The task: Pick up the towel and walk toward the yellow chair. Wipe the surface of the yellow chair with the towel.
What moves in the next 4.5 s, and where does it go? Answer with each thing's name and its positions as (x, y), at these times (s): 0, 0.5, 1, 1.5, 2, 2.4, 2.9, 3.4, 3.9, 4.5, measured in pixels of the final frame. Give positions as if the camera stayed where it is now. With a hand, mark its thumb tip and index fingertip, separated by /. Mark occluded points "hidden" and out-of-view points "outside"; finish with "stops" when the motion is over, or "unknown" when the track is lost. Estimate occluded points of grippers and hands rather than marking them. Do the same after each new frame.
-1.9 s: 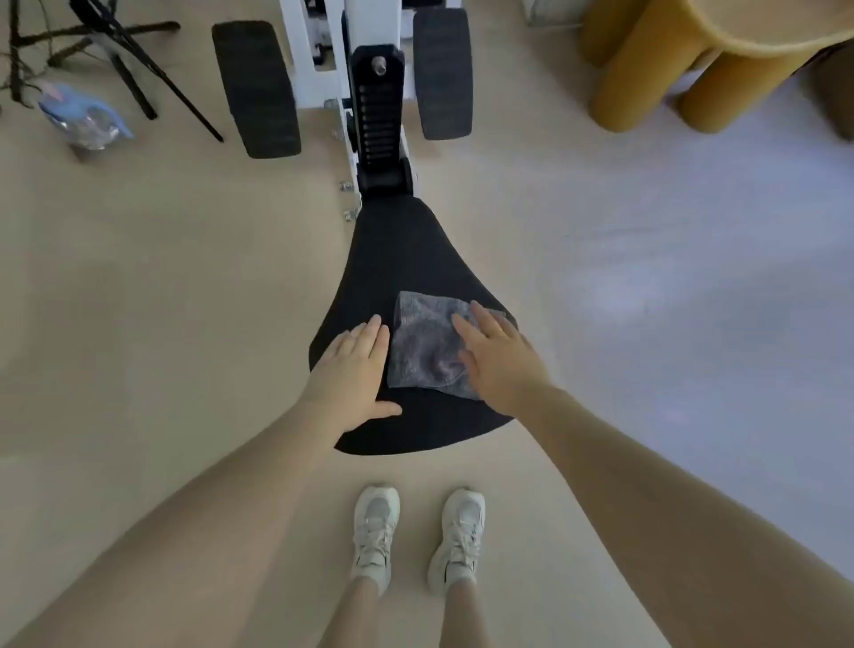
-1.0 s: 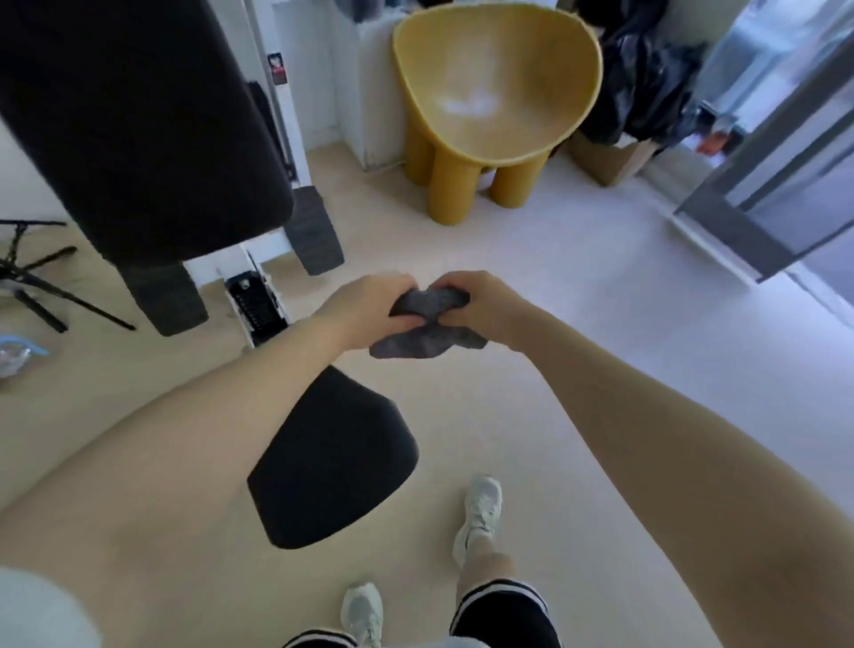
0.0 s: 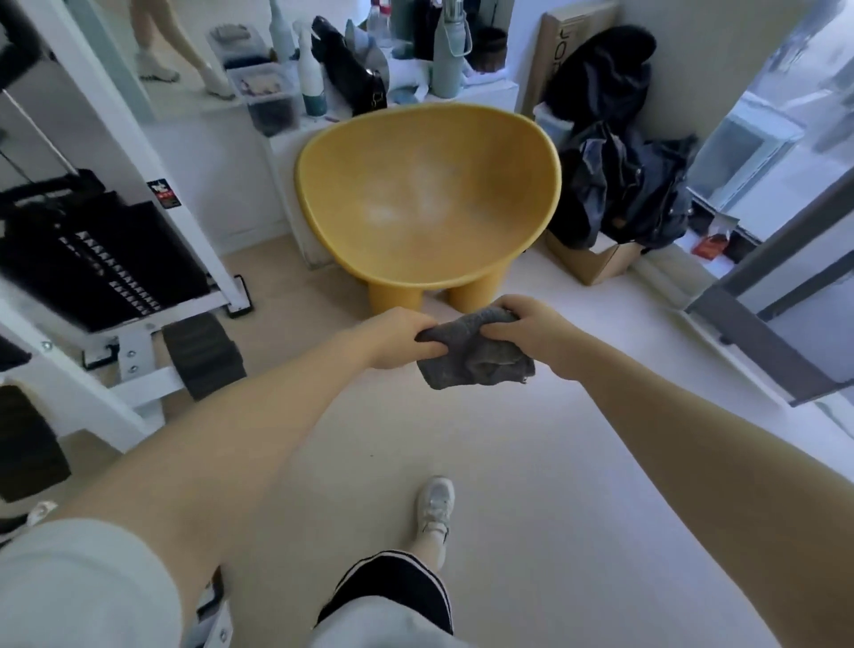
gray towel: (475, 350) (476, 177) (420, 135) (353, 147) (327, 152) (335, 153) (316, 180) (324, 157) (326, 216) (340, 243)
left hand: (444, 346)/(432, 350) (445, 171)/(449, 163) (395, 135)/(394, 133) (332, 145)/(330, 150) (318, 151)/(325, 166) (305, 170)/(294, 151) (306, 174)/(295, 156) (305, 173)/(293, 157) (306, 183)/(282, 171) (327, 230)/(306, 228)
right hand: (483, 327)/(481, 322) (486, 156)/(484, 158) (423, 116)/(423, 120) (363, 131)/(360, 131) (321, 146)/(321, 150) (337, 150)/(339, 149) (309, 181)/(310, 181) (322, 158)/(320, 152) (327, 218)/(327, 208) (345, 243)/(348, 243)

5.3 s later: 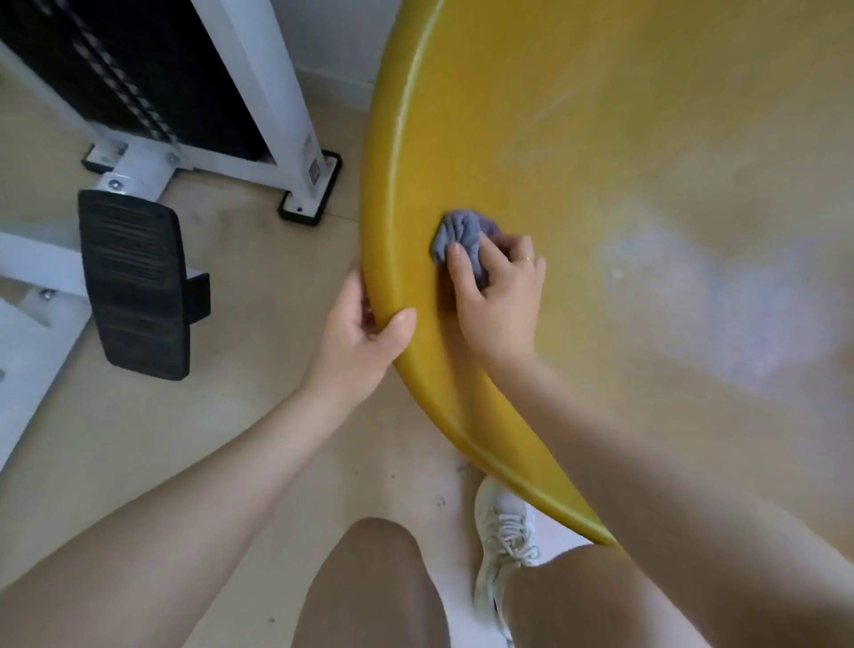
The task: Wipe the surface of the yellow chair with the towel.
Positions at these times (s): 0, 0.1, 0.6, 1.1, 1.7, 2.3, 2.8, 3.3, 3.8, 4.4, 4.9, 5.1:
gray towel: (464, 239) (450, 314) (507, 227) (475, 305) (474, 381) (552, 299) (568, 342) (575, 405) (581, 409) (571, 411) (576, 377) (582, 438)
left hand: (417, 311)/(400, 257) (418, 312)/(405, 264) (423, 318)/(399, 250) (410, 306)/(394, 242) (420, 311)/(385, 227) (489, 463)/(465, 315) (546, 499)/(506, 360) (571, 489)/(519, 357) (578, 488)/(530, 359) (576, 487)/(529, 361) (572, 483)/(525, 360) (577, 492)/(525, 362)
right hand: (453, 243)/(451, 248) (443, 314)/(440, 322) (515, 244)/(502, 245) (473, 327)/(468, 316) (460, 376)/(472, 405) (543, 319)/(534, 313) (560, 362)/(544, 342) (554, 435)/(548, 401) (571, 431)/(553, 400) (569, 441)/(542, 404) (567, 402)/(547, 369) (583, 473)/(553, 439)

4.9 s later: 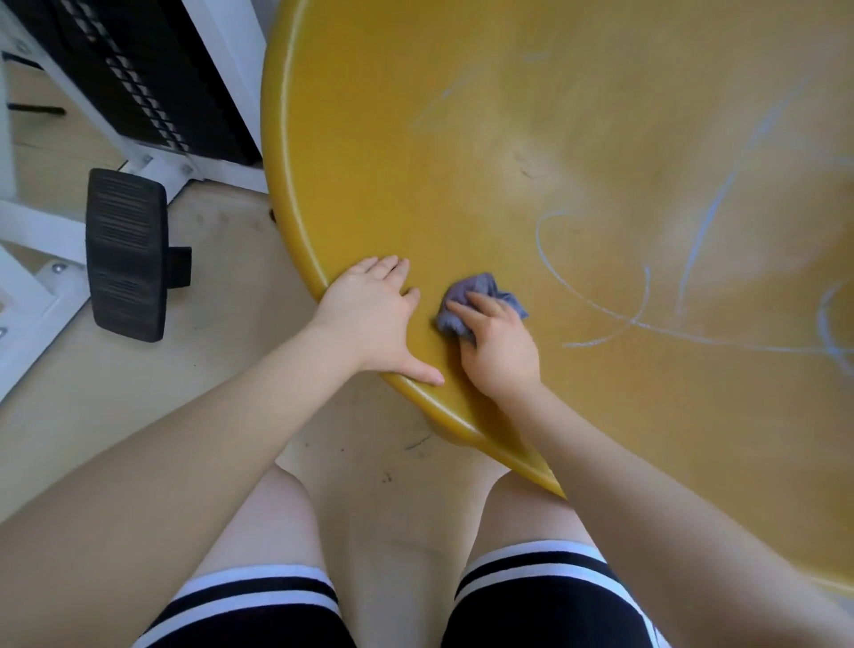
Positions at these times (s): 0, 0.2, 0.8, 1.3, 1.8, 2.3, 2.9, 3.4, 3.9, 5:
gray towel: (474, 303) (468, 349) (492, 348) (536, 277) (519, 327) (523, 350) (524, 315) (573, 299) (561, 383) (608, 326)
left hand: (445, 377)/(418, 276) (446, 383)/(417, 278) (456, 379)/(429, 278) (471, 376)/(450, 278) (486, 375)/(463, 280) (490, 372)/(457, 273) (487, 377)/(469, 267) (512, 381)/(509, 283) (518, 381)/(514, 284) (530, 406)/(537, 309)
right hand: (464, 325)/(449, 297) (466, 381)/(444, 353) (462, 358)/(469, 336) (526, 283)/(518, 268) (516, 332)/(505, 312) (516, 372)/(495, 360) (519, 332)/(507, 316) (562, 304)/(553, 287) (554, 397)/(541, 379) (595, 326)/(590, 311)

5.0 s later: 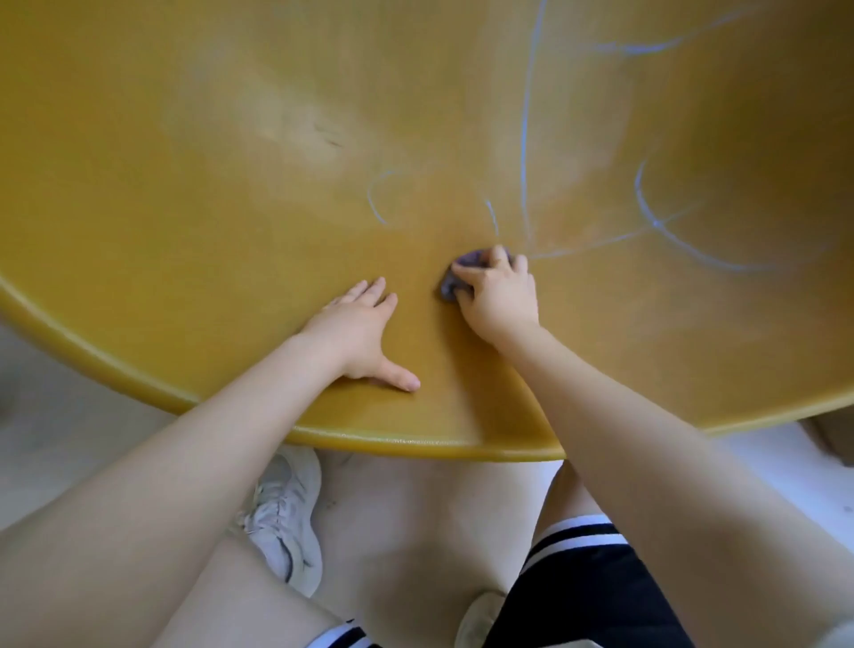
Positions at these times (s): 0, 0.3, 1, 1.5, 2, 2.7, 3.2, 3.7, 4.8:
gray towel: (470, 274) (449, 358) (454, 386) (497, 288) (593, 276) (572, 250) (502, 338) (511, 353) (478, 237)
left hand: (419, 385)/(396, 283) (419, 386)/(398, 283) (419, 390)/(404, 284) (445, 380)/(426, 288) (455, 378)/(439, 274) (458, 377)/(439, 275) (461, 374)/(440, 274) (461, 372)/(441, 274) (379, 322)/(326, 229)
right hand: (457, 278)/(450, 264) (438, 362)/(429, 349) (446, 405)/(427, 386) (491, 290)/(485, 277) (578, 283)/(571, 272) (554, 253)/(545, 243) (497, 358)/(485, 353) (505, 368)/(489, 367) (458, 253)/(451, 238)

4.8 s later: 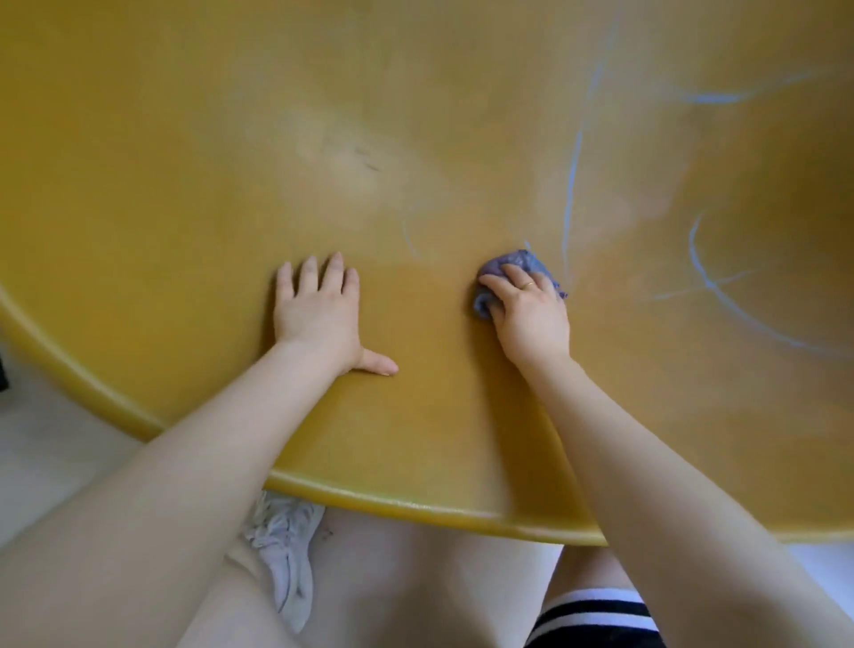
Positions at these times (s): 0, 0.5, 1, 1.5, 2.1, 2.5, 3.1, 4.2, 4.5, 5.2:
gray towel: (514, 279) (407, 269) (390, 294) (435, 191) (458, 266) (486, 209) (540, 206) (507, 319) (546, 245) (567, 268)
left hand: (400, 362)/(356, 258) (367, 347)/(348, 271) (370, 348)/(344, 231) (380, 343)/(347, 238) (413, 313)/(399, 216) (428, 313)/(408, 216) (433, 312)/(409, 218) (470, 354)/(447, 256) (484, 357)/(463, 257) (482, 356)/(468, 256)
right hand: (490, 294)/(484, 276) (396, 294)/(385, 281) (389, 325)/(371, 294) (422, 215)/(410, 178) (445, 291)/(436, 252) (462, 234)/(459, 205) (517, 233)/(513, 196) (495, 343)/(480, 329) (533, 260)/(521, 242) (560, 286)/(539, 276)

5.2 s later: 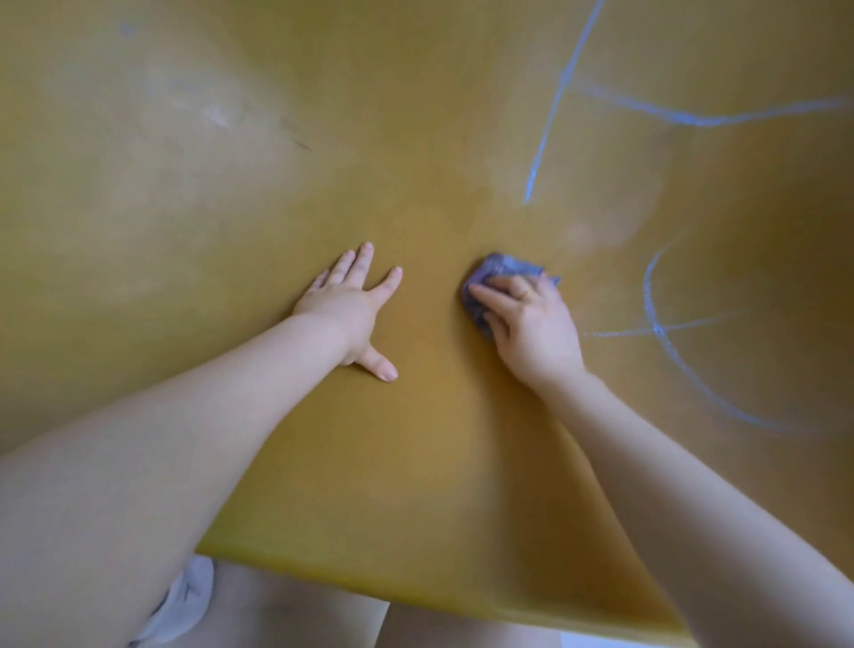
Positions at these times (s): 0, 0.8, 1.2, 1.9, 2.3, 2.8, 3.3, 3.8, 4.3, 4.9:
gray towel: (503, 289) (468, 358) (564, 292) (577, 276) (515, 314) (583, 242) (595, 314) (590, 360) (659, 299) (518, 456)
left hand: (394, 375)/(399, 260) (396, 377)/(397, 259) (400, 374)/(400, 259) (421, 386)/(459, 273) (471, 326)/(486, 216) (478, 327)/(488, 219) (508, 369)/(519, 269) (511, 375)/(522, 266) (511, 374)/(522, 267) (508, 372)/(521, 294)
right hand: (490, 309)/(475, 293) (459, 360)/(448, 335) (548, 293)/(545, 274) (566, 281)/(572, 255) (508, 336)/(488, 325) (574, 254)/(559, 243) (580, 339)/(558, 305) (580, 384)/(556, 366) (640, 318)/(618, 299) (524, 489)/(494, 456)

